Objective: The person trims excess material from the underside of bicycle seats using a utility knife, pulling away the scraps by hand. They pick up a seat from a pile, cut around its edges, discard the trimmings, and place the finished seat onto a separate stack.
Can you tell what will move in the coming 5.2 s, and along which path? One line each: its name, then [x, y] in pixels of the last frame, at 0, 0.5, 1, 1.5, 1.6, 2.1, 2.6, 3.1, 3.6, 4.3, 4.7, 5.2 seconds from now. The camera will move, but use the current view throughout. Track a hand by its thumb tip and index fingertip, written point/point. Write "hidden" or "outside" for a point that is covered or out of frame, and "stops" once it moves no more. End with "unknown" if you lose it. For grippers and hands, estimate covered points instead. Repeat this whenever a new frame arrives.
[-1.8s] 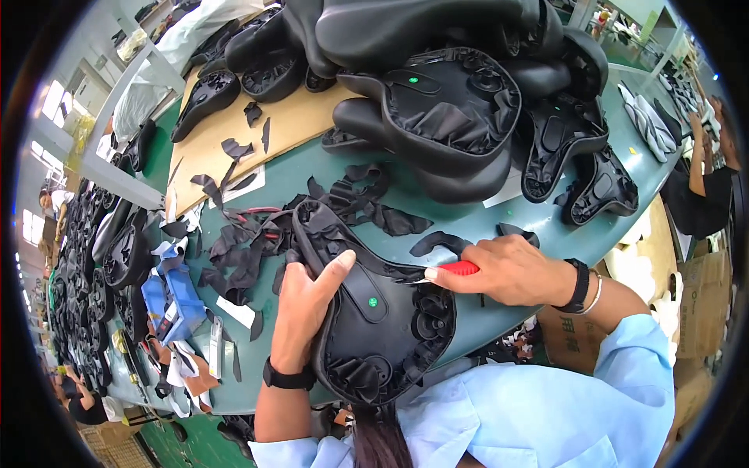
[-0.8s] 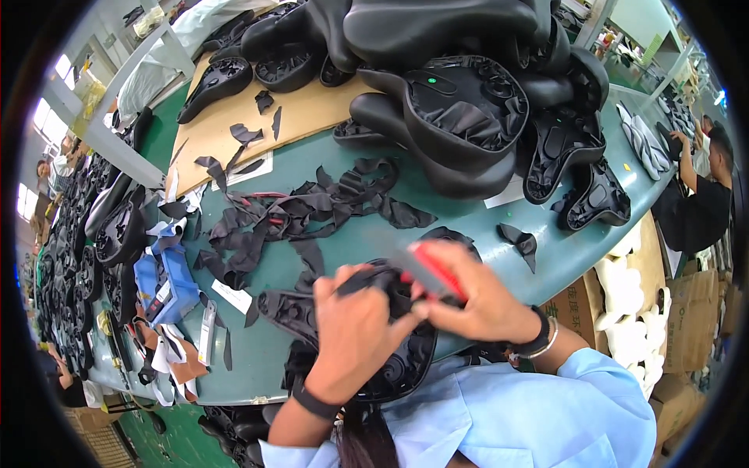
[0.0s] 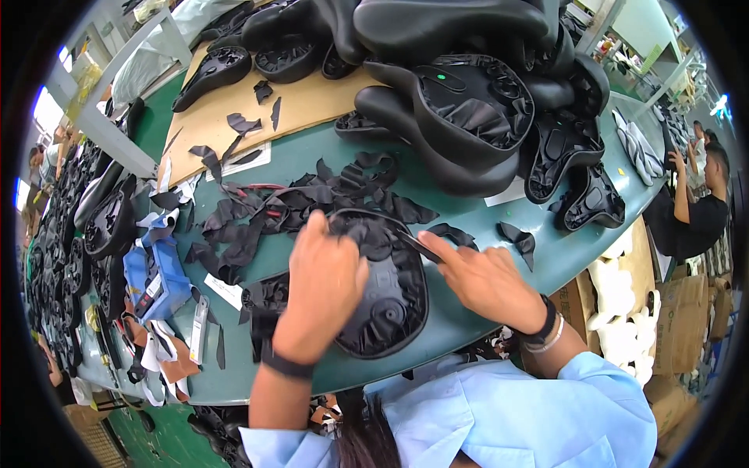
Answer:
red utility knife: [431, 252] [434, 235] [481, 261] [457, 255] [472, 275] [459, 286] [487, 321] [441, 298] [445, 240] [434, 238] [421, 244] [370, 239]
black bicycle seat: [363, 287] [362, 284] [411, 313] [380, 321] [380, 322] [381, 318] [358, 304] [359, 301] [151, 88] stops
black bicycle seat: [288, 58] [288, 58] [288, 58] [288, 58] [288, 58] [288, 58] [288, 58] [288, 58] [288, 58] [269, 101] [316, 253] [296, 236]
black trimming strip: [357, 234] [296, 255] [147, 331] [376, 238] [316, 187] [244, 249] hidden hidden hidden hidden hidden hidden
left hand: [362, 254]/[355, 237] [262, 236]/[293, 224] [126, 345]/[161, 339] [409, 252]/[392, 260] [308, 177]/[315, 195] [263, 270]/[252, 266] [395, 334]/[378, 319] [319, 262]/[282, 275] [189, 110]/[189, 117] [252, 137]/[249, 146] [354, 335]/[350, 323] [215, 245]/[222, 237]
right hand: [449, 272]/[431, 232] [455, 234]/[420, 222] [506, 273]/[463, 256] [474, 270]/[428, 255] [487, 290]/[453, 262] [435, 324]/[472, 251] [478, 334]/[469, 299] [442, 319]/[437, 293] [437, 253]/[436, 240] [420, 255]/[420, 243] [406, 263]/[404, 242] [358, 257]/[369, 236]

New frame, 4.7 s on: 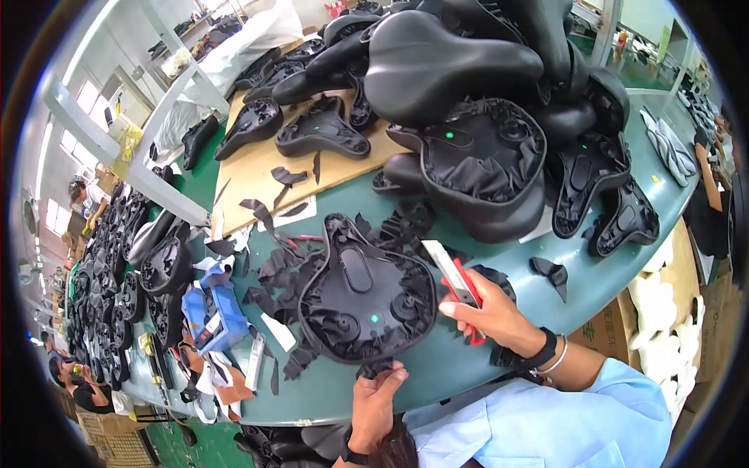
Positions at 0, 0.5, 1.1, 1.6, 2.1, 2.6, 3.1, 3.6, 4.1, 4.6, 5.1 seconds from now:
red utility knife: [459, 288] [412, 286] [492, 296] [504, 339] [473, 290] [488, 296] [500, 336] [461, 331] [460, 298] [489, 286] [478, 310]
black bicycle seat: [365, 298] [347, 281] [417, 341] [417, 353] [405, 368] [422, 357] [429, 351] [394, 324] [431, 362] [454, 358] [438, 372]
black trimming strip: hidden hidden hidden hidden hidden [418, 318] [368, 329] [336, 259] [371, 357] [349, 387] [411, 328]
left hand: [398, 368]/[395, 358] [274, 291]/[281, 283] [381, 307]/[379, 310] [379, 313]/[372, 320] [360, 352]/[345, 342] [447, 335]/[429, 347] [371, 325]/[380, 337] [355, 245]/[362, 249] [371, 356]/[387, 331] [310, 387]/[347, 373] [426, 354]/[430, 336]
right hand: [444, 306]/[444, 285] [400, 303]/[412, 282] [493, 317]/[480, 286] [514, 360]/[494, 329] [468, 325]/[467, 278] [494, 321]/[481, 280] [521, 358]/[502, 326] [483, 349]/[463, 315] [476, 293]/[444, 294] [510, 287]/[467, 295] [500, 320]/[462, 300]

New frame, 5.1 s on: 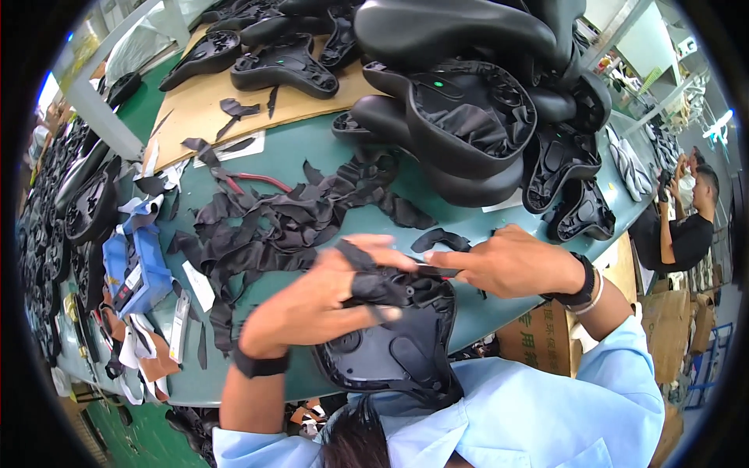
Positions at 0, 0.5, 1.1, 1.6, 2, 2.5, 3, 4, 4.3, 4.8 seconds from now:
red utility knife: [442, 269] [460, 328] [469, 220] [458, 248] [446, 232] [448, 278] [455, 332] [460, 304] [446, 286] [455, 302]
black bicycle seat: [390, 339] [381, 331] [170, 103] [215, 43] stops
black bicycle seat: [282, 67] [282, 67] [282, 67] [263, 89] [380, 304] [354, 315] [354, 331] [349, 330] [357, 318] [361, 308]
black trimming strip: [372, 281] [76, 361] hidden hidden hidden hidden hidden hidden hidden hidden
black trimming strip: hidden hidden hidden hidden hidden hidden hidden [339, 305] [346, 289] [227, 294]
left hand: [391, 313]/[394, 293] [49, 328]/[56, 330] [148, 140]/[170, 147] [242, 114]/[242, 109] [305, 277]/[300, 260] [315, 262]/[306, 271] [304, 290]/[293, 303] [357, 310]/[350, 307] [367, 300]/[362, 296] [242, 285]/[269, 297]
right hand: [465, 282]/[427, 255] [467, 356]/[467, 310] [453, 244]/[481, 187] [444, 267]/[454, 232] [452, 249]/[450, 222] [461, 285]/[435, 267] [464, 352]/[447, 319] [438, 348]/[425, 290] [461, 307]/[435, 275] [456, 319]/[440, 278]

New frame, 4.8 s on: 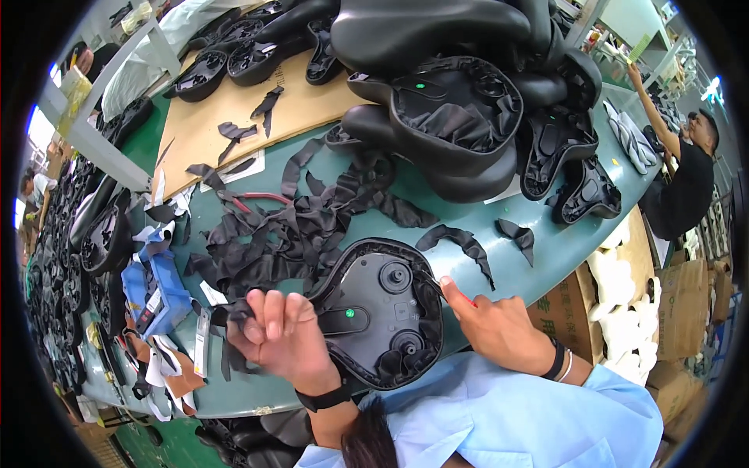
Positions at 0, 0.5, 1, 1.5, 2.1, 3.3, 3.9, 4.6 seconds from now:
red utility knife: [461, 300] [452, 285] [415, 250] [445, 255] [443, 237] [495, 310] [441, 271] [431, 274]
black bicycle seat: [372, 314] [377, 315] [390, 319] [379, 307] [382, 300] [410, 335] [155, 104] [155, 104]
black trimming strip: [238, 314] [277, 332] [325, 293] [390, 270] [311, 281] [184, 247] hidden hidden
left hand: [251, 303]/[276, 313] [347, 268]/[327, 300] [353, 282]/[338, 314] [407, 295]/[405, 288] [327, 292]/[321, 279] [201, 261]/[208, 251] [201, 114]/[200, 122] [239, 86]/[237, 100]
right hand: [464, 315]/[444, 277] [473, 304]/[438, 274] [429, 275]/[421, 226] [456, 292]/[454, 235] [474, 250]/[439, 231] [497, 330]/[497, 296] [442, 276]/[435, 268] [430, 282]/[429, 282]

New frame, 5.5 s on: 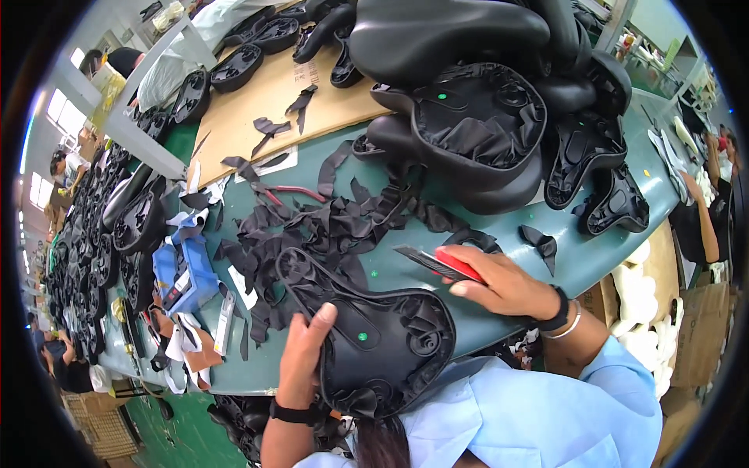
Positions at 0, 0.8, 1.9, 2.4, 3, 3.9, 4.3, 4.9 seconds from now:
red utility knife: [451, 267] [481, 336] [477, 285] [459, 274] [446, 302] [461, 254] [496, 281] [492, 322]
black bicycle seat: [372, 339] [376, 343] [396, 330] [381, 311] [372, 299] [418, 335] [424, 327] [415, 329]
black trimming strip: hidden hidden [379, 287] [373, 249] [290, 236] [351, 310] [342, 271] [152, 329]
left hand: [334, 306]/[335, 302] [329, 305]/[326, 316] [405, 306]/[400, 308] [414, 272]/[390, 276] [286, 243]/[310, 233] [323, 284]/[355, 288] [365, 294]/[345, 267] [144, 277]/[153, 272]
right hand: [454, 298]/[441, 254] [486, 353]/[485, 311] [496, 302]/[461, 276] [484, 288]/[456, 258] [464, 325]/[457, 284] [485, 261]/[446, 252] [515, 301]/[486, 271] [497, 350]/[500, 309]

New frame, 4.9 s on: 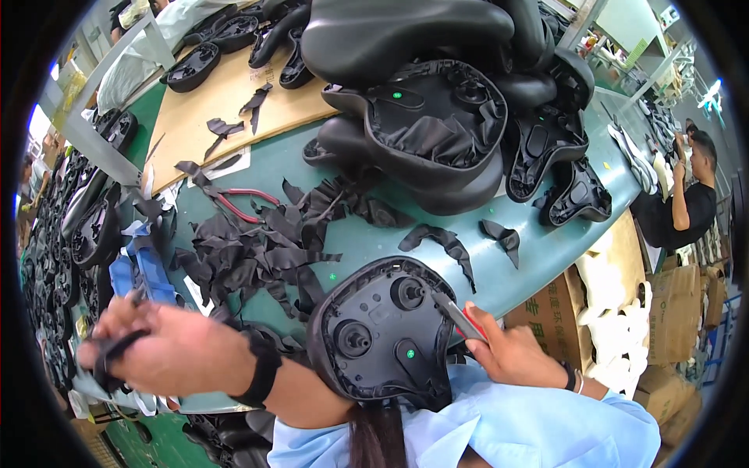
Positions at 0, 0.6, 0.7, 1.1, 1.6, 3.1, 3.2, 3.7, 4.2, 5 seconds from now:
red utility knife: [462, 321] [499, 149] [493, 152] [503, 233] [427, 315] [423, 206] [426, 216] [406, 302] [429, 276] [451, 306]
black bicycle seat: [384, 333] [153, 116] [139, 125] stops
black bicycle seat: [431, 117] [431, 117] [431, 117] [408, 194] [293, 326] [331, 354] [332, 351] [331, 354] [343, 350] [345, 353]
pile of black trimming scraps: [263, 246] [263, 246] [254, 252] [400, 335] [468, 259] stops
black trimming strip: hidden hidden hidden hidden hidden [234, 376] [232, 360] [325, 309] [352, 292] [346, 292]
left hand: [102, 294]/[110, 288] [205, 217]/[201, 232] [260, 242]/[240, 254] [420, 376]/[426, 358] [237, 305]/[264, 294] [267, 347]/[249, 341] [283, 343]/[254, 334] [362, 324]/[345, 331] [386, 311]/[361, 309] [386, 311]/[364, 308]
right hand: [470, 348]/[469, 307] [490, 165]/[481, 142] [481, 170]/[471, 151] [485, 259]/[472, 240] [435, 333]/[420, 318] [408, 245]/[408, 201] [411, 252]/[410, 207] [439, 316]/[411, 286] [434, 295]/[429, 250] [458, 320]/[448, 286]

